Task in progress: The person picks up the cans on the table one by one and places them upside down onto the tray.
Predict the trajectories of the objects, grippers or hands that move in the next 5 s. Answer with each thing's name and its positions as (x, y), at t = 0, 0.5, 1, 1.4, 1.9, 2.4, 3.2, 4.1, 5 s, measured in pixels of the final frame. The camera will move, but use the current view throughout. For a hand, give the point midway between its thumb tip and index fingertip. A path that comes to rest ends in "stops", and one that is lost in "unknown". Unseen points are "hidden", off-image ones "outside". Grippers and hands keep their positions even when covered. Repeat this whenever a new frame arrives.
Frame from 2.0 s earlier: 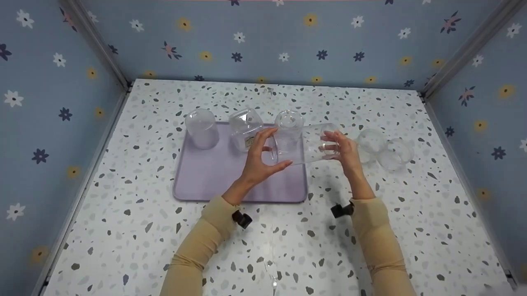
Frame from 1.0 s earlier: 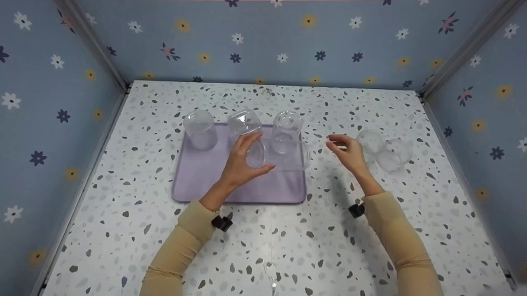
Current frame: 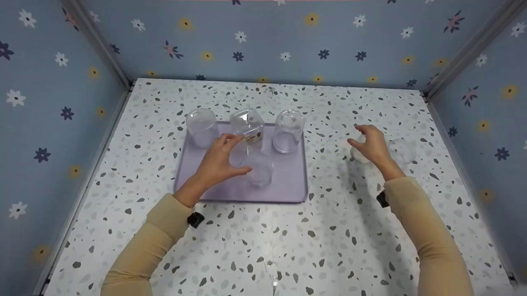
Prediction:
tall clear plastic can: (250, 163) (232, 162) (212, 161) (197, 161) (187, 162) stops
medium clear plastic can: (366, 147) (366, 147) (368, 146) (368, 146) (368, 146) (368, 145) (363, 142) (350, 144) (332, 152)
left hand: (243, 149) (231, 145) (214, 143) (200, 144) (194, 147) (192, 148) (196, 142) (217, 134) (236, 136)
right hand: (346, 130) (355, 132) (356, 134) (357, 134) (358, 134) (358, 133) (356, 129) (348, 132) (333, 137)

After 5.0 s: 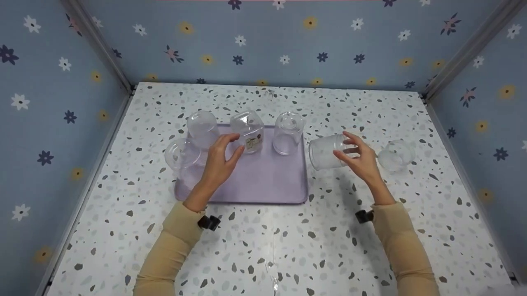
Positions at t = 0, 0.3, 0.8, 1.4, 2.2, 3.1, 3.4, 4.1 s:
medium clear plastic can: (330, 152) (326, 153) (313, 158) (304, 165) (293, 170) (287, 170) (281, 172) (268, 173)
left hand: (236, 137) (244, 140) (259, 145) (272, 155) (278, 162) (278, 163) (275, 163) (263, 164)
right hand: (332, 138) (328, 140) (319, 145) (310, 151) (301, 158) (302, 160) (306, 160) (325, 150)

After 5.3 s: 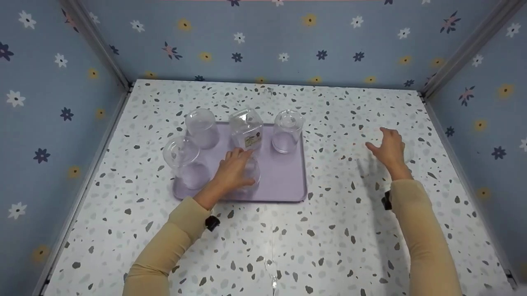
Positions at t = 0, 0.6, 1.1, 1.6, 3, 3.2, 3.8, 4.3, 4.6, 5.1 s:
short clear plastic can: (394, 155) (394, 155) (393, 154) (393, 154) (380, 152) (375, 151) (361, 150) (344, 150) (334, 152) (317, 157)
left hand: (248, 162) (245, 163) (245, 164) (244, 163) (244, 151) (244, 150) (245, 144) (246, 139) (250, 139) (260, 143)
right hand: (368, 132) (381, 134) (385, 139) (386, 139) (380, 136) (373, 135) (357, 136) (343, 137) (335, 139) (317, 144)

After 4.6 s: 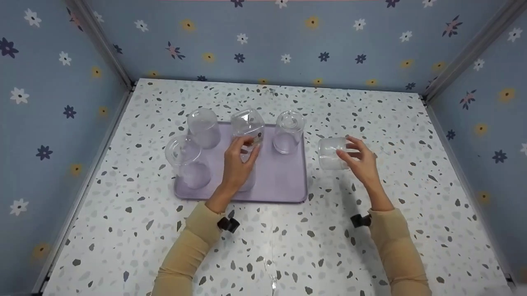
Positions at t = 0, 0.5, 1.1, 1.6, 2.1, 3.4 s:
short clear plastic can: (336, 153) (318, 158) (304, 161) (293, 164) (292, 164) (287, 172)
left hand: (252, 139) (262, 143) (277, 149) (284, 153) (287, 154) (293, 166)
right hand: (336, 140) (319, 145) (305, 147) (296, 152) (298, 151) (307, 156)

